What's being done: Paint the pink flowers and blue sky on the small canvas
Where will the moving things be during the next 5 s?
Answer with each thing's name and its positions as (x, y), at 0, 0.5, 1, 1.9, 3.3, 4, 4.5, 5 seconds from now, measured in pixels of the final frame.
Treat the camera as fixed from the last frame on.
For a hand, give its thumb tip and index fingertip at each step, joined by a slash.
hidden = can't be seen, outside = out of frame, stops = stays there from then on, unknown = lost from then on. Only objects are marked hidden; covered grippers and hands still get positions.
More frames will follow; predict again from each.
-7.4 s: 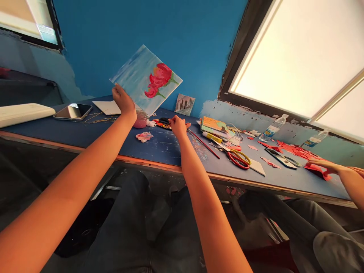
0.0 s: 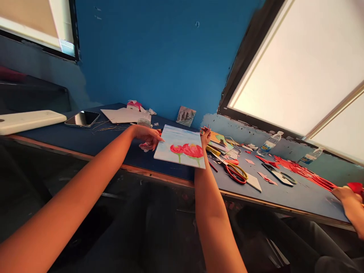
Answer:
small canvas with pink flowers and blue sky: (180, 146) (176, 170) stops
thin red paintbrush: (204, 131) (199, 127) (195, 141) (191, 145) (171, 128) stops
left hand: (163, 142)/(155, 147) (170, 153)/(168, 147) (167, 155)/(166, 147) (167, 155)/(166, 148) (165, 153)/(160, 150) stops
right hand: (205, 127)/(199, 126) (201, 122)/(197, 126) (195, 133)/(194, 144) (191, 135)/(190, 146) (168, 129)/(169, 132) stops

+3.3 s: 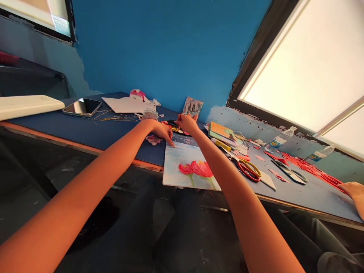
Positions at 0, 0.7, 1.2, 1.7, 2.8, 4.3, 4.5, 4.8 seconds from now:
thin red paintbrush: (180, 119) (180, 120) (181, 120) (180, 120) (178, 121) (197, 118) (203, 112) (207, 114)
left hand: (174, 147)/(168, 143) (175, 148)/(169, 142) (174, 148)/(168, 142) (174, 148)/(169, 141) (175, 147)/(169, 141) (173, 155)/(170, 142) (172, 155)/(167, 143) (174, 152)/(168, 143)
right hand: (175, 120)/(177, 124) (176, 123)/(177, 126) (177, 123)/(179, 126) (177, 122)/(178, 125) (175, 123)/(176, 125) (197, 112)/(192, 117) (202, 109)/(198, 111) (208, 109)/(204, 112)

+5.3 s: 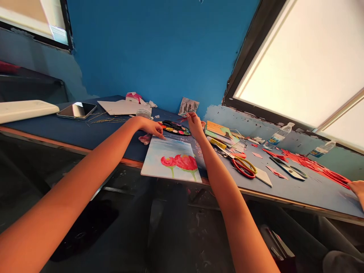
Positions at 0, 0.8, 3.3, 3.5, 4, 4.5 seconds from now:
thin red paintbrush: (192, 118) (179, 126) stops

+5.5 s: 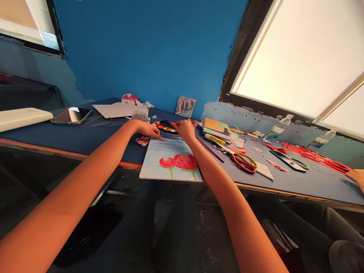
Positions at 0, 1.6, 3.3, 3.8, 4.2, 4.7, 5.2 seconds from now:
thin red paintbrush: (176, 124) (175, 124) (176, 124) (173, 124) (181, 127) (194, 131) (193, 132)

